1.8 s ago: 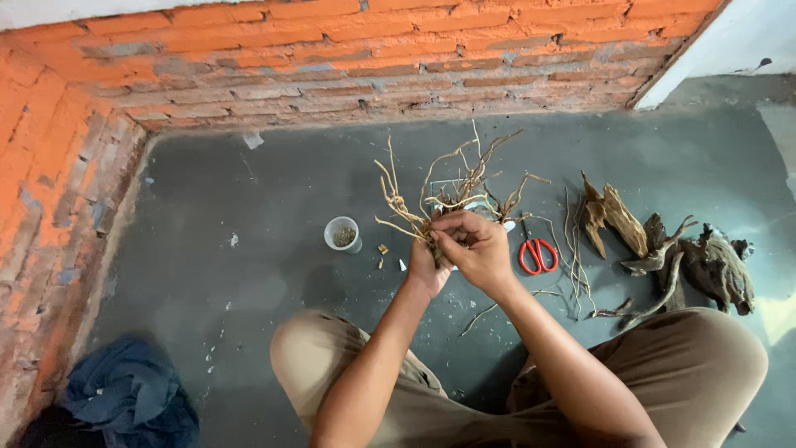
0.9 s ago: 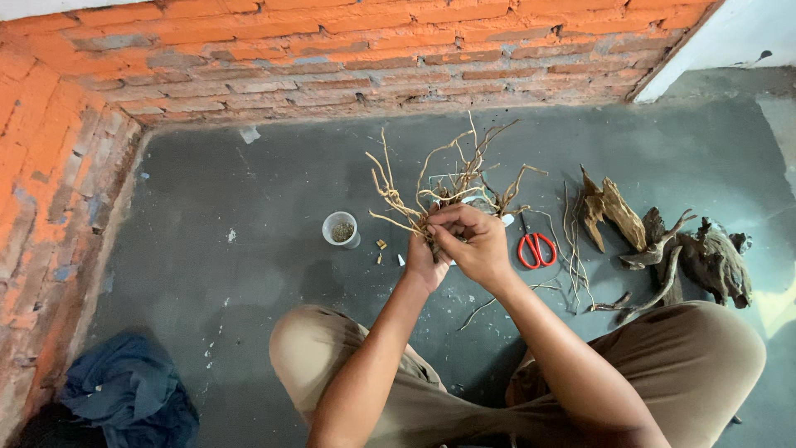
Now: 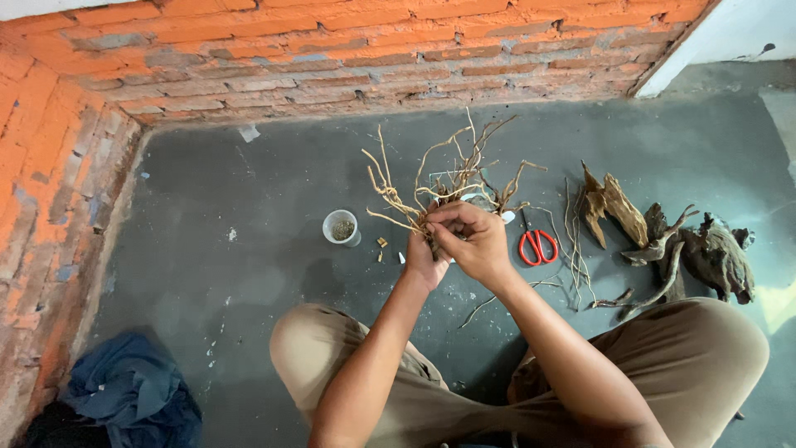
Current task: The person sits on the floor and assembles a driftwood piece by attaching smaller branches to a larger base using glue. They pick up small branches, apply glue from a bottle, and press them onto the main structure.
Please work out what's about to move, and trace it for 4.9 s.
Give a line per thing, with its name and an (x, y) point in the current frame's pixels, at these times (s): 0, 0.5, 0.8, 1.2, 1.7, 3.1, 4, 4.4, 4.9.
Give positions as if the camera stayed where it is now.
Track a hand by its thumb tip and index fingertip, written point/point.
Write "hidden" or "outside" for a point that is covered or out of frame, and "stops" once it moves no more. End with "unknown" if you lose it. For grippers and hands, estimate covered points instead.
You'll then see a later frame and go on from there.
driftwood sculpture with thin branches and gray stone: (438, 217) (438, 217) (438, 216) (438, 216) (437, 212) (432, 201) (446, 201) stops
left hand: (433, 213)/(443, 206) (434, 218)/(442, 207) (432, 218)/(443, 211) (434, 217)/(438, 215) (428, 210)/(439, 210) (410, 201)/(432, 210) (422, 205)/(451, 210) (416, 203)/(448, 210) (408, 204)/(448, 212)
right hand: (432, 230)/(431, 222) (431, 230)/(431, 223) (431, 231)/(432, 222) (433, 232)/(431, 219) (433, 228)/(430, 219) (487, 198)/(497, 167) (472, 208)/(467, 206) (470, 210)/(470, 204) (461, 225)/(474, 203)

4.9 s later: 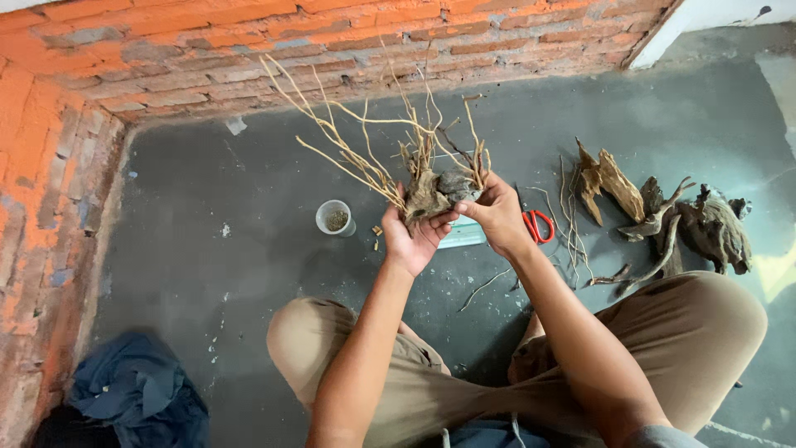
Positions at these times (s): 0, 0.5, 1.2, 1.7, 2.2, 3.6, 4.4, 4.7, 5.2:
driftwood sculpture with thin branches and gray stone: (430, 188) (428, 190) (429, 190) (429, 192) (429, 192) (414, 191) stops
left hand: (399, 191)/(439, 197) (400, 192)/(439, 198) (401, 194)/(439, 199) (402, 190)/(437, 197) (403, 195)/(437, 199) (386, 196)/(413, 200) stops
right hand: (453, 210)/(465, 187) (453, 218)/(465, 185) (456, 215)/(464, 186) (457, 221)/(466, 182) (460, 215)/(468, 174) (438, 217)/(446, 213) (457, 210)/(459, 211) (483, 221)/(480, 221) (485, 227)/(482, 227)

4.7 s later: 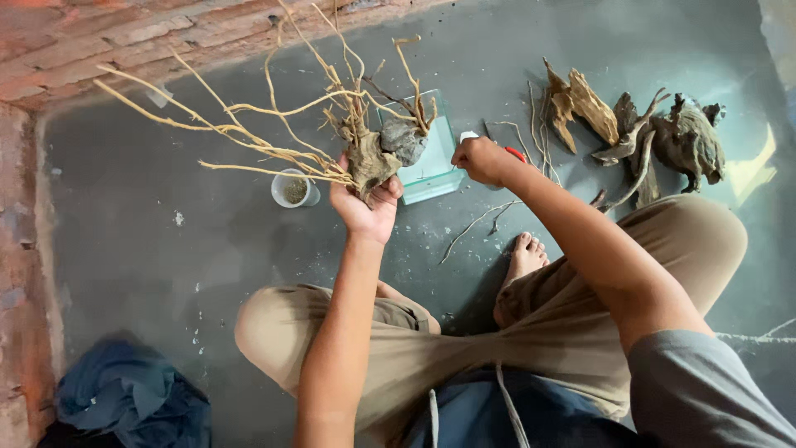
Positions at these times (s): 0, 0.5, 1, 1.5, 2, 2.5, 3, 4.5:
left hand: (340, 162)/(368, 160) (342, 162)/(371, 160) (342, 160)/(372, 159) (346, 158)/(370, 155) (351, 161)/(373, 159) (357, 163)/(381, 162) stops
right hand: (451, 170)/(448, 171) (453, 177)/(451, 177) (459, 176)/(455, 177) (464, 174)/(460, 175) (463, 150)/(461, 146) (427, 167)/(423, 167) (374, 190)/(379, 191) (371, 184)/(383, 188)

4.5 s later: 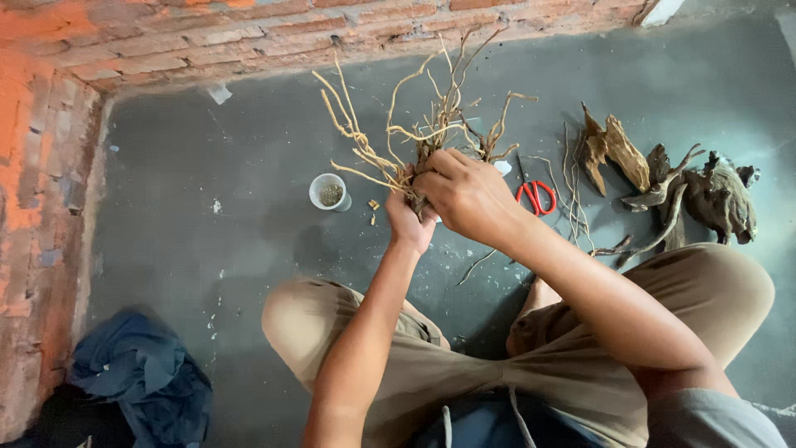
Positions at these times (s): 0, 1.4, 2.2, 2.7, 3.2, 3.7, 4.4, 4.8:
left hand: (404, 177)/(417, 166) (411, 176)/(427, 166) (413, 178)/(427, 166) (411, 178)/(425, 166) (412, 176)/(424, 167) (412, 180)/(423, 172) (396, 172)/(417, 175) (389, 171)/(417, 172)
right hand: (420, 191)/(429, 196) (424, 198)/(439, 203) (423, 195)/(435, 200) (423, 197)/(438, 201) (420, 195)/(424, 190) (430, 194)/(432, 192) (454, 173)/(450, 168) (502, 149)/(507, 125)

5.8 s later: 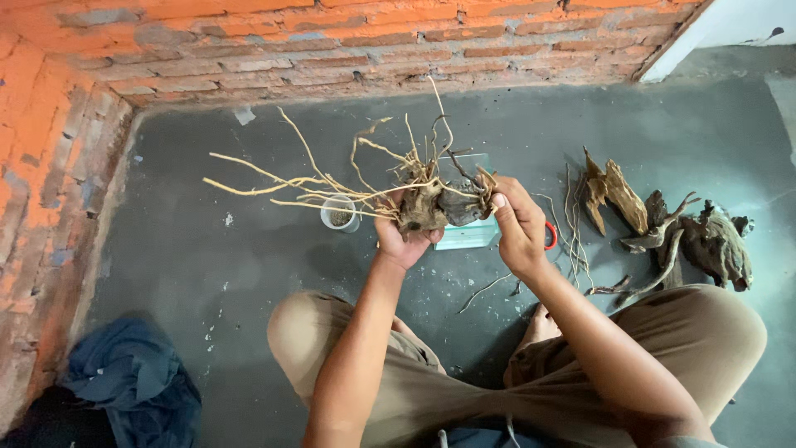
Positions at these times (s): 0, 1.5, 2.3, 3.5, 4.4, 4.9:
left hand: (398, 195)/(427, 197) (386, 194)/(411, 192) (396, 195)/(420, 195) (394, 195)/(420, 194) (375, 206)/(416, 192) (381, 204)/(420, 197)
right hand: (501, 201)/(482, 191) (462, 221)/(461, 222) (452, 220)/(458, 216) (465, 202)/(459, 203) (470, 218)/(463, 211) (472, 209)/(469, 202)

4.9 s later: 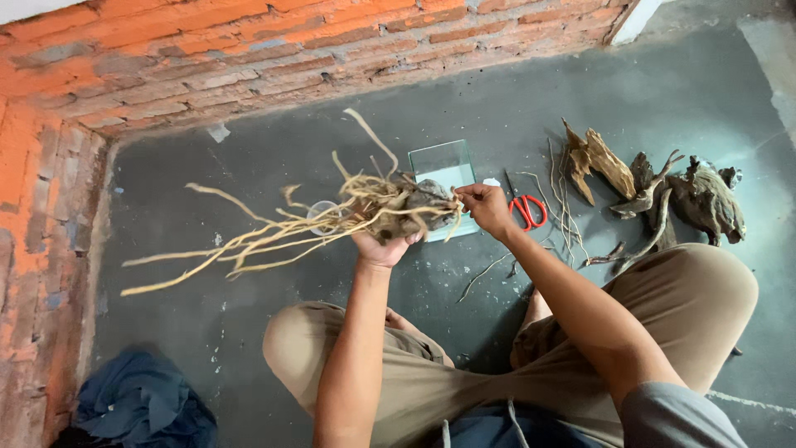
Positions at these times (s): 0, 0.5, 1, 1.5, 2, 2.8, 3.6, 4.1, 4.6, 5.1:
driftwood sculpture with thin branches and gray stone: (398, 209) (400, 189) (398, 190) (400, 189) (392, 185) (397, 185) (397, 187) (408, 197) (419, 204) (423, 208)
left hand: (360, 207)/(398, 195) (373, 194)/(395, 189) (373, 192)/(394, 187) (374, 190)/(393, 188) (366, 188)/(386, 189) (368, 186)/(387, 187) (369, 184)/(390, 186) (380, 187)/(401, 189) (392, 191)/(413, 196) (399, 191)/(417, 198)
right hand: (456, 198)/(451, 192) (458, 200)/(458, 189) (457, 199)/(458, 192) (458, 201)/(459, 193) (472, 203)/(470, 196) (475, 213)/(474, 208) (474, 214)/(474, 213) (482, 170)/(481, 166) (492, 167)/(491, 161) (483, 177)/(482, 172)

